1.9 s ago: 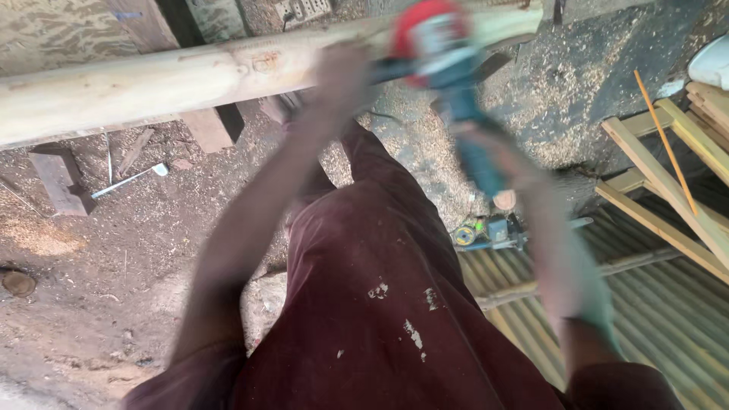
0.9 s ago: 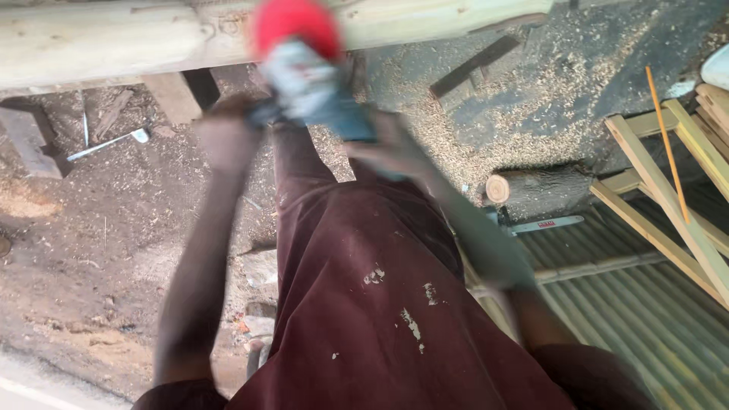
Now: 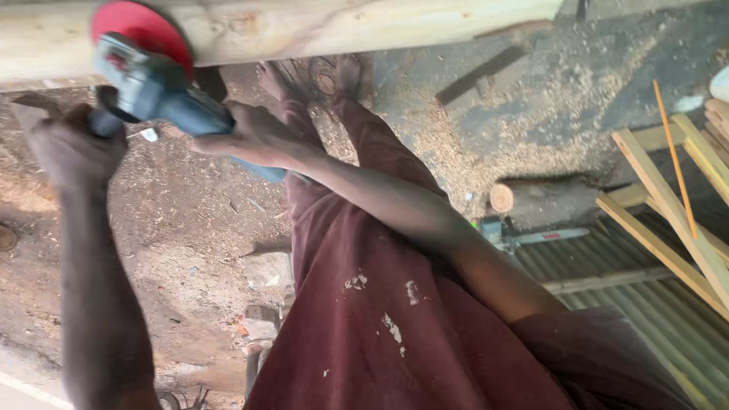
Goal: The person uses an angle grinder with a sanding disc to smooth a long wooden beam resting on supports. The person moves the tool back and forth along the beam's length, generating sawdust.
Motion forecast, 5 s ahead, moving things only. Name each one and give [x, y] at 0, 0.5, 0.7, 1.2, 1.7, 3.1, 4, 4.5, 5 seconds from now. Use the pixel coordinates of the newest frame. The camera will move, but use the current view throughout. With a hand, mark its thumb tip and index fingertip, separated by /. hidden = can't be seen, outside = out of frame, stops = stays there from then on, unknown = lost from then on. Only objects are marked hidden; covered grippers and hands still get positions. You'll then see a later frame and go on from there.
angle grinder with red sanding disc: [162, 93] [579, 67] [592, 80] [161, 96] [619, 77] [457, 70] [636, 75] [293, 111] [651, 98]
left hand: [125, 121]/[116, 132] [482, 65]/[478, 61] [501, 80]/[497, 66] [129, 121]/[119, 113] [503, 61]/[498, 57] [354, 95]/[346, 92] [559, 58]/[553, 39] [245, 117]/[236, 131] [547, 66]/[552, 59]
right hand: [207, 152]/[224, 139] [566, 121]/[558, 114] [576, 128]/[564, 124] [217, 149]/[232, 146] [614, 118]/[593, 122] [471, 129]/[457, 130] [624, 116]/[607, 114] [360, 168]/[359, 140] [621, 139]/[614, 125]

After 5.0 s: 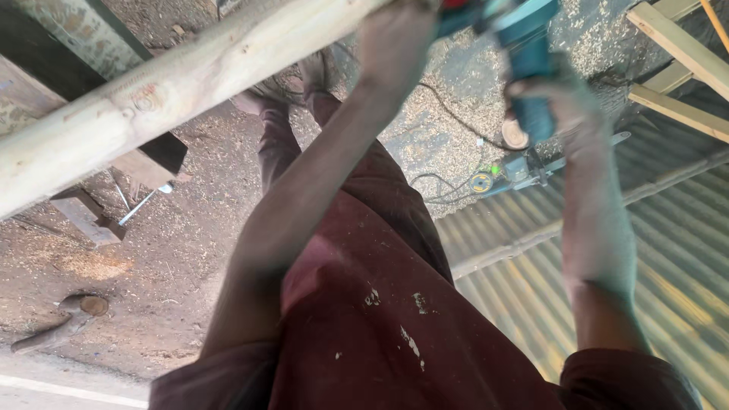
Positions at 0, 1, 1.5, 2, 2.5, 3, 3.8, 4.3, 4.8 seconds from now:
angle grinder with red sanding disc: [524, 34] [478, 70] [114, 132] outside [305, 82] [67, 175] [434, 12] [73, 244] [449, 40]
long pale wooden beam: [131, 112] [171, 80] [113, 119] [174, 108] stops
left hand: [400, 42]/[403, 32] [36, 180]/[55, 144] [13, 183]/[59, 186] unknown
right hand: [507, 92]/[503, 75] [469, 143]/[459, 126] [176, 197]/[186, 171] [3, 283]/[24, 258] [331, 139]/[335, 118] [58, 238]/[109, 210] [442, 89]/[440, 84] [116, 283]/[132, 245] [458, 114]/[450, 93]

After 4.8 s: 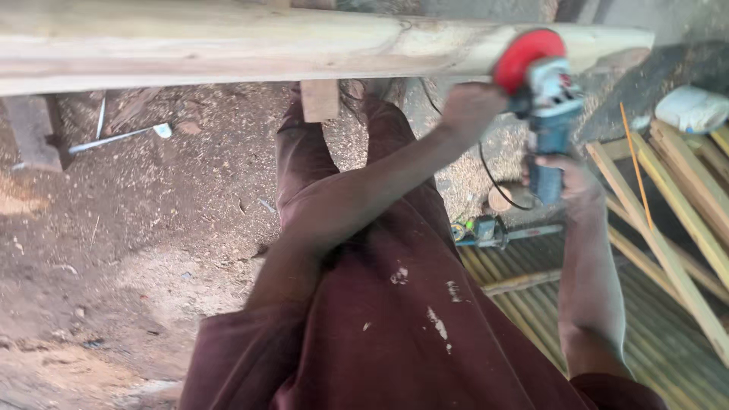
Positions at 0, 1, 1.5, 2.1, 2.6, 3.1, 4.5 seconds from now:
angle grinder with red sanding disc: [552, 114] [112, 67] [294, 73] [224, 42] [414, 62] [206, 73] [551, 70]
left hand: [479, 108]/[484, 111] [74, 106]/[71, 116] [226, 105]/[228, 99] [134, 36]/[143, 34] [344, 67]/[350, 70] [118, 84]/[115, 84] [463, 65]/[464, 67]
right hand: [534, 164]/[526, 148] [146, 124]/[168, 113] [311, 126]/[320, 123] [247, 99]/[259, 106] [422, 125]/[420, 123] [206, 134]/[227, 125] [562, 122]/[541, 123]

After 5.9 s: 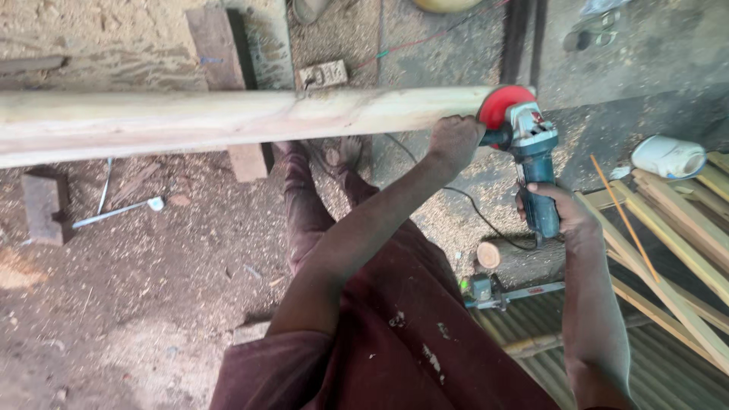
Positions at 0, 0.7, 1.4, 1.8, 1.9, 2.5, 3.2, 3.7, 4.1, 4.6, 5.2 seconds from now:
angle grinder with red sanding disc: [533, 148] [252, 168] [363, 161] [243, 177] [341, 157] [447, 147] [508, 146] [331, 174] [355, 146] [509, 143] [459, 141]
left hand: [474, 141]/[471, 134] [203, 179]/[203, 190] [295, 183]/[296, 179] [190, 197]/[181, 203] [276, 180]/[265, 172] [371, 146]/[371, 145] [441, 147]/[436, 147] [269, 191]/[257, 191] [295, 164]/[287, 159] [451, 143]/[446, 132] [380, 148]/[382, 143]
right hand: [529, 189]/[517, 182] [284, 217]/[284, 184] [381, 208]/[381, 199] [276, 223]/[275, 205] [369, 200]/[359, 178] [454, 189]/[450, 188] [529, 184]/[516, 187] [352, 223]/[353, 224] [382, 192]/[377, 189] [521, 188]/[513, 186] [478, 182]/[468, 179]

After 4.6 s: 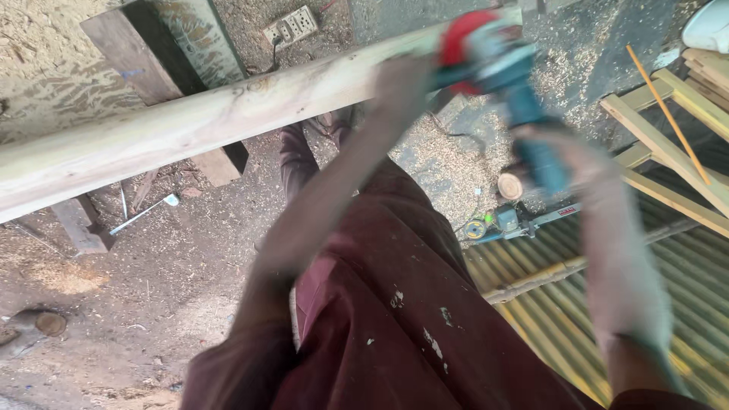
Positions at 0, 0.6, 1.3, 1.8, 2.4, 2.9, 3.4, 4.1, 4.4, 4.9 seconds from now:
angle grinder with red sanding disc: [507, 74] [440, 83] [260, 171] [515, 78] [291, 149] [535, 94] [596, 139] [544, 178] [386, 151] [60, 217]
long pale wooden beam: [199, 123] [199, 123] [199, 123] [199, 123] [199, 123] [199, 123] [199, 123] [207, 90] [203, 87] [226, 66]
left hand: [435, 86]/[428, 73] [351, 109]/[352, 101] [220, 192]/[213, 198] [426, 86]/[439, 74] [250, 165]/[247, 170] [445, 100]/[442, 97] [263, 174]/[264, 167] [100, 174]/[126, 141] [100, 157]/[134, 136] [91, 253]/[51, 254]
right hand: [522, 134]/[517, 130] [462, 138]/[455, 131] [306, 218]/[295, 184] [525, 135]/[513, 126] [334, 197]/[331, 164] [524, 150]/[523, 131] [558, 194]/[547, 184] [503, 240]/[495, 215] [389, 219]/[392, 189] [97, 260]/[107, 235]

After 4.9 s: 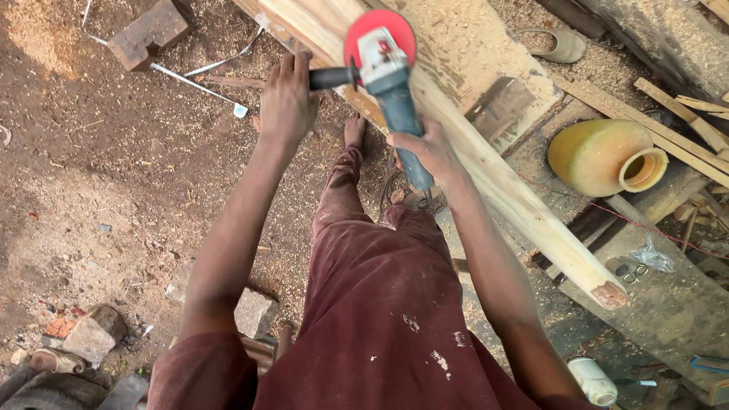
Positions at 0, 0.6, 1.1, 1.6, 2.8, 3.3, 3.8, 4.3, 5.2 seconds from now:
angle grinder with red sanding disc: [390, 85] [380, 78] [375, 109] [423, 155] [547, 237] [408, 104] [580, 275] [415, 151] [499, 198]
left hand: [307, 93]/[301, 61] [306, 69]/[302, 75] [302, 90]/[293, 99] [357, 152]/[355, 146] [486, 208]/[488, 206] [341, 96]/[327, 93] [532, 236]/[534, 236] [360, 130]/[352, 134] [432, 174]/[427, 171]
right hand: [393, 140]/[398, 132] [378, 132]/[380, 128] [366, 148]/[371, 139] [419, 201]/[423, 193] [527, 265]/[521, 259] [420, 155]/[417, 150] [562, 302]/[552, 296] [423, 199]/[425, 185] [488, 235]/[480, 228]

